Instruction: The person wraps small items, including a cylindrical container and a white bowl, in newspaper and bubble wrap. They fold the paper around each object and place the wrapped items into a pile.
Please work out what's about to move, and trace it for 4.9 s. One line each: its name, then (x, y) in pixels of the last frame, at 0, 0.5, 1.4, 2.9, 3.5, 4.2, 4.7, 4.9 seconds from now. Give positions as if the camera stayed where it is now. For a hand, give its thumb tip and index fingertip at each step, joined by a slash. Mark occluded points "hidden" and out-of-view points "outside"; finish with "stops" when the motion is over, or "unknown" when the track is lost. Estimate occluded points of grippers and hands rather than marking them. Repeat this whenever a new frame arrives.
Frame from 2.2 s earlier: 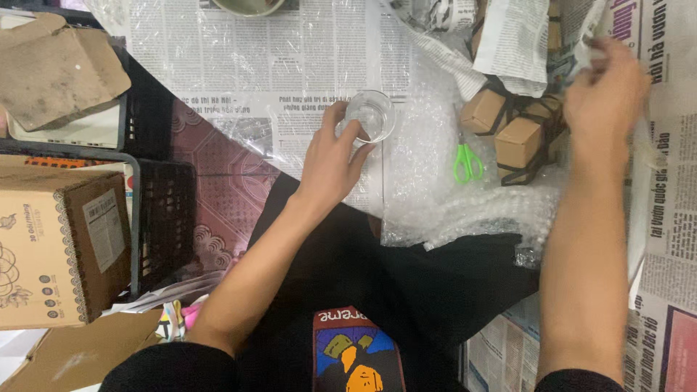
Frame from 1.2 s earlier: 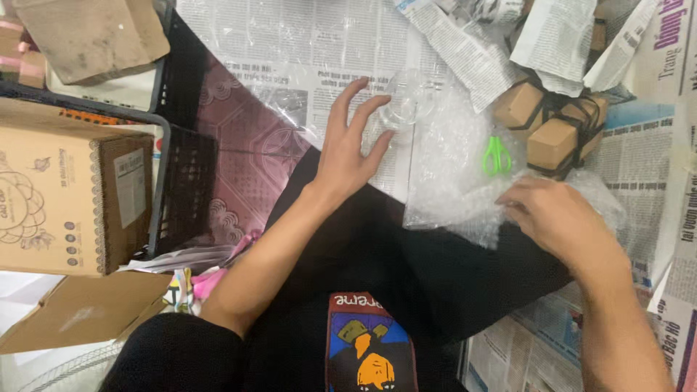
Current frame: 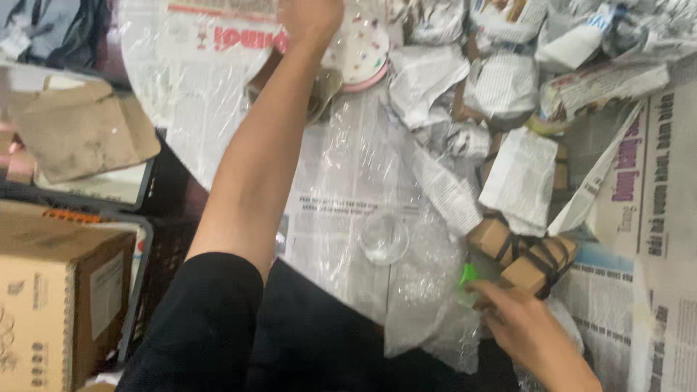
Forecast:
crumpled newspaper piece with blue headline: hidden hidden (344, 232) (282, 194) (274, 209) (274, 207) (273, 206) (279, 202)
newspaper strip with light blue panel: (441, 180) (441, 180) (441, 180) (446, 150) (309, 212) (316, 219) stops
bubble wrap piece: (479, 332) (476, 329) (524, 387) stops
right hand: (481, 316)/(465, 280) (489, 317)/(485, 289) (393, 273)/(397, 224) (433, 197)/(449, 173) (359, 306)/(353, 250) (330, 296)/(333, 261) (343, 295)/(345, 262) (385, 270)/(411, 241)

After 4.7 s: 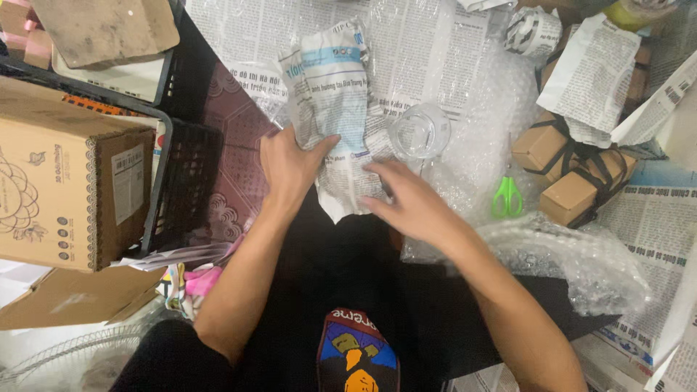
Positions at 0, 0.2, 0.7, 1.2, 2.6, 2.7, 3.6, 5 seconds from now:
clear glass cup: (420, 132) (420, 132) (429, 133) (381, 166) (385, 143) (387, 134) (381, 132) (408, 144)
crumpled newspaper piece with blue headline: (298, 103) (305, 101) (348, 118) (348, 87) (358, 99) (356, 93) (366, 84) (409, 120)
newspaper strip with light blue panel: (341, 122) (344, 122) (369, 123) (377, 113) (391, 100) (397, 92) (395, 94) (430, 106)
left hand: (335, 139)/(310, 129) (338, 142)/(310, 138) (361, 135)/(341, 121) (365, 124)/(350, 102) (363, 160)/(332, 122) (364, 146)/(334, 135) (372, 162)/(343, 103) (403, 160)/(395, 111)
right hand: (367, 201)/(371, 170) (413, 181)/(443, 156) (400, 159)/(438, 95) (368, 197)/(367, 142) (379, 189)/(391, 124) (381, 176)/(393, 120) (380, 165)/(384, 120) (435, 145)/(440, 109)

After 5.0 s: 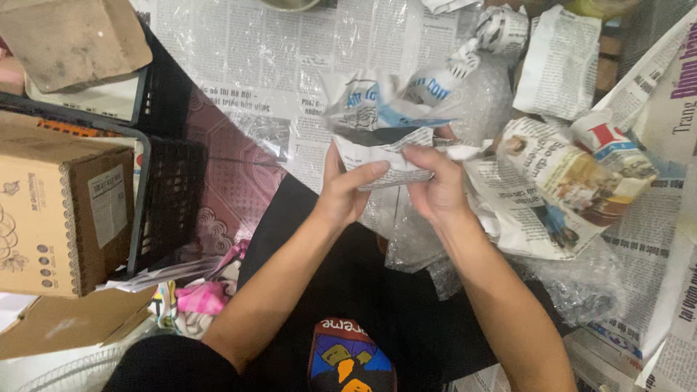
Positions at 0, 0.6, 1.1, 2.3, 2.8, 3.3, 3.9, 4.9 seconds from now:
clear glass cup: (387, 150) (380, 164) (389, 150) (366, 161) (347, 174) (323, 209) (303, 180) (304, 166)
crumpled newspaper piece with blue headline: (387, 125) (383, 156) (389, 139) (367, 153) (347, 174) (323, 209) (303, 180) (304, 166)
large newspaper sheet with photos: (561, 185) (561, 185) (561, 185) (561, 185) (525, 202) (499, 127) (436, 142) (418, 98)
left hand: (381, 167)/(371, 117) (364, 158)/(374, 128) (346, 143)/(370, 124) (375, 173)/(359, 106) (338, 171)/(363, 132) (309, 246)/(362, 177) (301, 202)/(330, 129) (330, 198)/(308, 119)
right hand: (414, 149)/(419, 112) (388, 168)/(398, 128) (413, 129)/(407, 128) (392, 144)/(388, 140) (536, 178)/(560, 149) (596, 93)/(573, 112) (526, 113)/(600, 66) (484, 116)/(480, 108)

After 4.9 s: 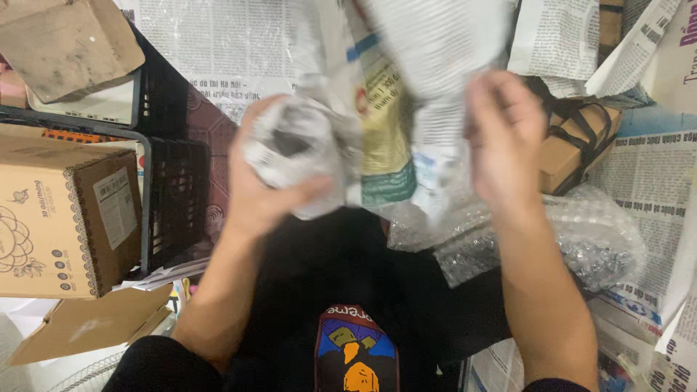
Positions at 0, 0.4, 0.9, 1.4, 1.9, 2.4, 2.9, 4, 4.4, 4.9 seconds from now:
clear glass cup: (294, 152) (218, 134) hidden hidden hidden hidden hidden hidden hidden hidden
crumpled newspaper piece with blue headline: (294, 152) (218, 134) (236, 135) (295, 141) (332, 106) (306, 138) (299, 111) (285, 97) (316, 72) (328, 117)
large newspaper sheet with photos: (403, 76) (410, 80) (397, 42) (456, 37) stops
newspaper piece with yellow and green panels: (387, 136) (567, 180) (586, 207) (402, 162) (407, 187) (399, 152) (362, 167) (343, 182) (360, 198) (362, 198)
left hand: (322, 182)/(295, 106) (241, 145)/(213, 89) (246, 133)/(229, 86) (309, 136)/(293, 97) (350, 110)/(360, 77) (339, 160)/(331, 125) (342, 125)/(336, 126) (328, 113)/(312, 93) (338, 53)/(351, 51) (367, 124)/(365, 122)
right hand: (474, 90)/(470, 84) (572, 42)/(574, 31) (604, 55)/(622, 43) (385, 105)/(402, 66) (380, 120)/(391, 70) (399, 67)/(397, 84) (380, 104)/(384, 77) (336, 177)/(361, 97) (338, 174)/(359, 100) (335, 177)/(347, 105)

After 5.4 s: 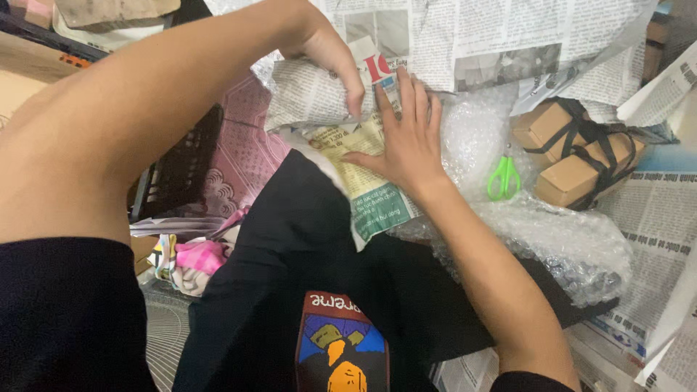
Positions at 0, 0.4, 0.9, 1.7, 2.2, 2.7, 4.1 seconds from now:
crumpled newspaper piece with blue headline: (308, 94) (321, 79) (338, 90) (333, 109) (363, 93) (363, 92) (339, 113)
newspaper piece with yellow and green panels: (359, 169) (362, 158) (380, 152) (367, 165) (358, 165) (359, 166) (342, 168)
left hand: (351, 113)/(343, 112) (357, 87)/(349, 68) (375, 100)/(367, 69) (374, 113)/(355, 31) (367, 126)/(353, 53) (365, 127)/(351, 62) (303, 136)/(297, 137)
right hand: (346, 160)/(382, 84) (351, 155)/(385, 85) (352, 151)/(346, 132) (264, 191)/(253, 158) (389, 77)/(406, 37) (378, 82)/(372, 71) (358, 78)/(361, 77)

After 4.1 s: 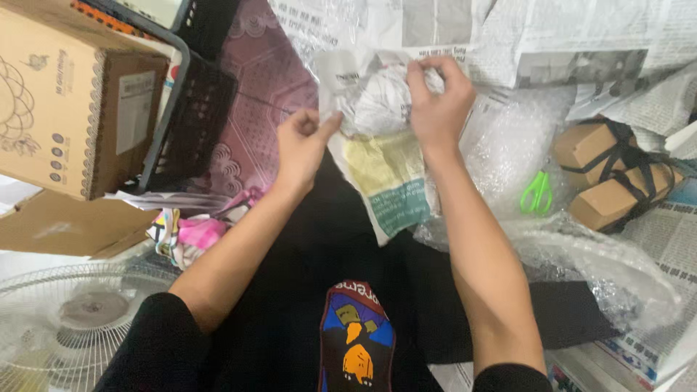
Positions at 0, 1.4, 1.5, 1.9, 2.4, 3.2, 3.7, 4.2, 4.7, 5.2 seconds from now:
crumpled newspaper piece with blue headline: (387, 100) (461, 106) (461, 104) (451, 104) (450, 112) hidden hidden hidden hidden hidden
newspaper piece with yellow and green panels: (379, 158) (437, 158) (439, 160) (438, 159) (439, 156) (436, 148) (437, 151) (430, 164) stops
left hand: (343, 119)/(334, 119) (454, 84)/(469, 70) (454, 82)/(468, 68) (447, 67)/(475, 51) (466, 85)/(471, 66) (442, 101)/(431, 83) (436, 133)/(426, 95) (424, 161)/(413, 132) (410, 172)/(400, 163) (402, 173)/(391, 161)
right hand: (415, 67)/(417, 67) (486, 75)/(487, 81) (483, 75)/(489, 74) (469, 81)/(478, 90) (473, 80)/(477, 91) (468, 109)/(490, 86) (450, 148)/(475, 128) (435, 175)/(462, 157) (441, 192)/(454, 165) (447, 185)/(464, 119)

